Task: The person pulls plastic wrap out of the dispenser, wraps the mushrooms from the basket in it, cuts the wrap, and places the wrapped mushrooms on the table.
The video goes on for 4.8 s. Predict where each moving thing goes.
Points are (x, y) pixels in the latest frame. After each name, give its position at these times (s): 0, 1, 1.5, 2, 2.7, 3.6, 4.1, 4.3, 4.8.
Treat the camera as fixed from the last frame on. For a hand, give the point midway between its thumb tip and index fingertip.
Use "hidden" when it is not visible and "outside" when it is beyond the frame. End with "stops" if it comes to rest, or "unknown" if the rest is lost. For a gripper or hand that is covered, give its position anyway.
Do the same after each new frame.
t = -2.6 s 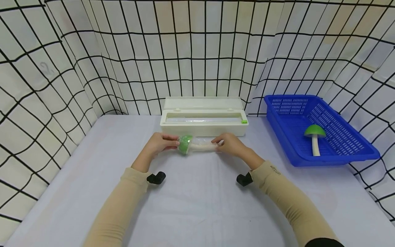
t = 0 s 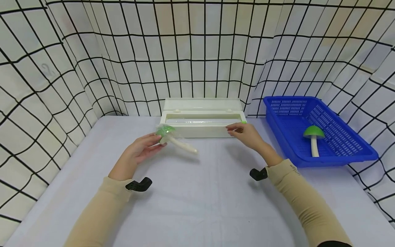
green-capped mushroom in plastic wrap: (174, 139) (140, 134) (129, 132) (128, 134) (126, 135) stops
left hand: (154, 137) (122, 128) (112, 128) unknown
right hand: (220, 130) (231, 122) (228, 123) (229, 122) (230, 122) (230, 122) (230, 119) stops

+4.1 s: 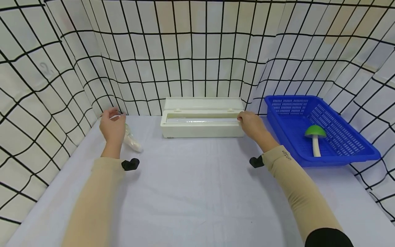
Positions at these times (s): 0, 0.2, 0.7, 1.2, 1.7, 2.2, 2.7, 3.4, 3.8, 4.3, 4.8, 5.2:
sheet of clear plastic wrap: (202, 120) (203, 120) (203, 120) (206, 119) (206, 119) (205, 118) (204, 116) (204, 114) (204, 113) stops
left hand: (114, 111) (131, 108) (162, 113) (176, 116) (172, 115) (166, 114) (163, 113) (160, 108) (159, 106) (156, 103) (154, 99) (153, 98)
right hand: (231, 119) (231, 118) (232, 117) (232, 116) (232, 116) (233, 115) (234, 110) (236, 106) (237, 103) (238, 100) (240, 98) (241, 96)

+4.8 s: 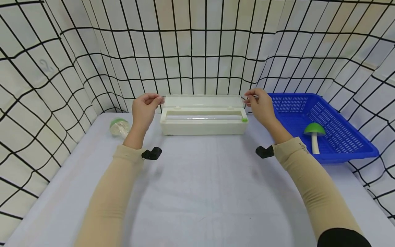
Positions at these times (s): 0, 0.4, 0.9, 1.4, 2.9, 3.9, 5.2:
left hand: (154, 97) (153, 96) (152, 95) (149, 94) (145, 92) (140, 92) (137, 103)
right hand: (240, 95) (241, 94) (243, 91) (244, 90) (251, 88) (257, 88) (267, 98)

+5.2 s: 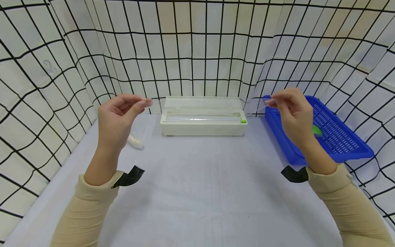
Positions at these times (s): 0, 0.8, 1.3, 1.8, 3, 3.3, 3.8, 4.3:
sheet of clear plastic wrap: (206, 111) (207, 124) (207, 140) (206, 149) (205, 156) stops
left hand: (139, 103) (139, 124) (144, 151) (150, 173) (160, 182) stops
right hand: (265, 99) (265, 126) (258, 154) (252, 173) (240, 186) (240, 187) (245, 189) (250, 161)

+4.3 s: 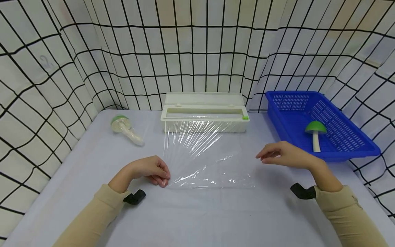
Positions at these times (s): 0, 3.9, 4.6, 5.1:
green-capped mushroom with white stem: (315, 134) hidden (290, 109) (261, 117)

